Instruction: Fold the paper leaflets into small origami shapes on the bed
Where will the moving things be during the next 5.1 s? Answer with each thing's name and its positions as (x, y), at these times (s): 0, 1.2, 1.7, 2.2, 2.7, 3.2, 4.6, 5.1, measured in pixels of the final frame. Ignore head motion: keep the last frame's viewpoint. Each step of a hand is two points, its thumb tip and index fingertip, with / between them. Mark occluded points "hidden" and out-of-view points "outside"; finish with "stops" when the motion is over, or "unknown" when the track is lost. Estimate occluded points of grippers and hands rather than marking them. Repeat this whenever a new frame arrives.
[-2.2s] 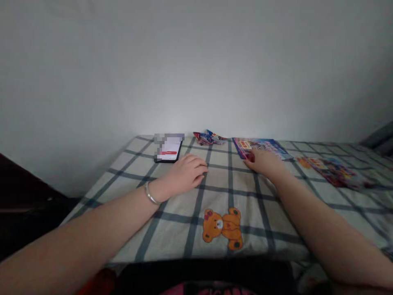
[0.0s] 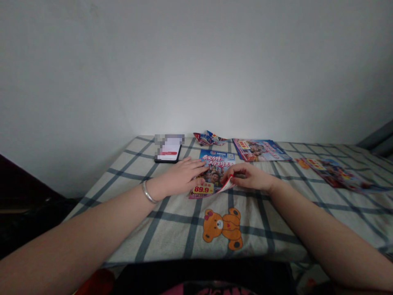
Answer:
left hand: (204, 180)/(209, 169) (207, 182)/(214, 168) (207, 181)/(212, 168) (208, 191)/(212, 172) (208, 180)/(212, 172) (206, 183)/(208, 167) (199, 168)/(202, 154) (198, 166)/(200, 159)
right hand: (228, 182)/(229, 184) (224, 169)/(229, 172) (226, 167)/(223, 162) (227, 169)/(231, 174) (226, 168)/(227, 169) (227, 164)/(228, 164) (229, 161)/(229, 161) (228, 164)/(228, 157)

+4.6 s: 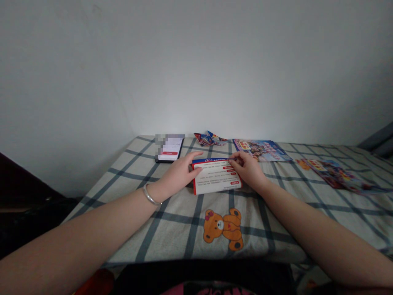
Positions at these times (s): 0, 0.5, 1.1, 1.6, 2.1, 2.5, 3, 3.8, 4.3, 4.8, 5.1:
left hand: (200, 168)/(202, 154) (198, 166)/(200, 159) (197, 163)/(199, 162) (197, 163)/(198, 162) (196, 163)/(199, 161) (196, 163)/(198, 162) (196, 162)/(197, 163) (197, 164)/(201, 163) (200, 169)/(202, 172) (202, 179)/(200, 173) (208, 185)/(200, 173)
right hand: (230, 162)/(230, 161) (229, 165)/(228, 158) (231, 164)/(231, 161) (230, 163)/(230, 161) (229, 163)/(229, 162) (229, 164)/(229, 162) (229, 165)/(227, 164) (227, 166)/(220, 168) (224, 174)/(220, 171) (221, 178)/(215, 177) (216, 184)/(214, 177)

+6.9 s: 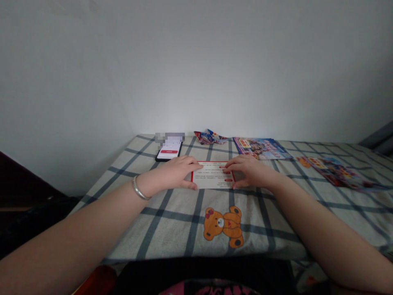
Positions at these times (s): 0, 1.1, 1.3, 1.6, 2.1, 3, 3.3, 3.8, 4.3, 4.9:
colorful printed paper leaflet: (212, 175) (211, 172) (211, 166) (211, 164) (211, 163) (213, 163) (214, 163) stops
left hand: (197, 188)/(201, 168) (197, 184)/(209, 177) (201, 180)/(209, 175) (206, 178)/(208, 173) (209, 178)/(208, 176) (210, 172)/(207, 175) (208, 169)/(206, 173) (202, 163)/(200, 165) (200, 161)/(199, 164) (204, 165)/(206, 165)
right hand: (232, 188)/(225, 173) (228, 185)/(216, 177) (226, 179)/(215, 174) (218, 178)/(215, 174) (217, 177)/(215, 177) (218, 172)/(217, 173) (223, 169)/(221, 170) (231, 164)/(230, 164) (233, 163)/(231, 162) (223, 166)/(221, 168)

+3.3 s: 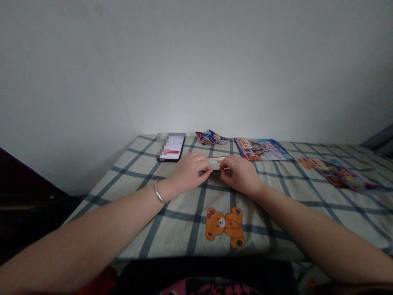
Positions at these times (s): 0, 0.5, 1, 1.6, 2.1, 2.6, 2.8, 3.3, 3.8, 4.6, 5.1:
left hand: (210, 170)/(207, 174) (203, 163)/(201, 166) (201, 162)/(201, 165) (205, 165)/(207, 165) (206, 170)/(206, 172) (199, 166)/(201, 168) (198, 165)/(199, 166) (196, 163)/(197, 163) (198, 164)/(200, 164) (206, 183)/(212, 176) (205, 176)/(207, 166)
right hand: (224, 170)/(223, 171) (233, 164)/(231, 164) (235, 163)/(232, 163) (224, 167)/(223, 168) (220, 173)/(217, 174) (225, 171)/(223, 172) (227, 169)/(225, 170) (232, 166)/(230, 167) (235, 164)/(233, 165) (235, 169)/(231, 170) (237, 180)/(232, 183)

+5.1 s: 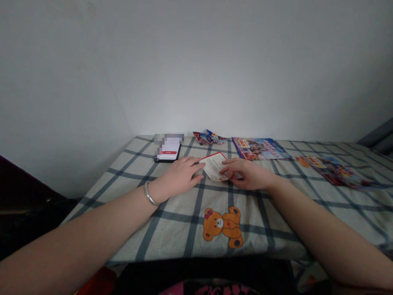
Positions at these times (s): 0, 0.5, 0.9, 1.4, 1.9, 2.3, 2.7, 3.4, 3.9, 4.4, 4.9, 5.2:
colorful printed paper leaflet: (214, 166) (220, 176) (220, 178) (220, 177) (220, 177) (220, 178) (219, 177) (216, 175) (215, 175) (216, 174) (214, 170) (213, 169)
left hand: (202, 177)/(205, 166) (202, 180)/(211, 171) (201, 180)/(213, 168) (202, 178)/(212, 168) (205, 175)/(213, 171) (210, 174)/(212, 172) (209, 171)/(213, 168) (207, 170)/(209, 167) (207, 169)/(209, 166) (206, 167)/(208, 167) (201, 162)/(203, 162) (198, 161)/(201, 161)
right hand: (235, 180)/(230, 183) (234, 184)/(230, 185) (228, 175)/(226, 176) (223, 172)/(221, 173) (220, 170)/(220, 170) (219, 170)/(217, 171) (219, 167)/(219, 168) (220, 165)/(219, 166) (220, 165)/(219, 168) (219, 165)/(219, 165) (222, 164)/(221, 164) (222, 164)/(222, 159)

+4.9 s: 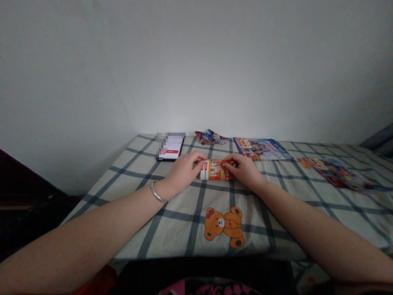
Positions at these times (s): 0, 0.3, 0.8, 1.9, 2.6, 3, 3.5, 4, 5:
colorful printed paper leaflet: (216, 170) (214, 169) (214, 169) (224, 163) (226, 162) (221, 173) (220, 176) (216, 173) (215, 172)
left hand: (203, 162)/(205, 162) (199, 160)/(202, 160) (199, 160)/(201, 160) (209, 166)/(208, 165) (205, 162)/(207, 158) (209, 164)/(209, 163) (209, 167)/(208, 167) (204, 164)/(204, 162) (202, 166)/(203, 166)
right hand: (224, 164)/(223, 164) (224, 163)/(224, 159) (226, 162)/(227, 162) (230, 156)/(229, 158) (231, 154)/(232, 157) (222, 162)/(223, 166) (219, 167)/(219, 169) (222, 166)/(222, 162) (221, 167)/(222, 167)

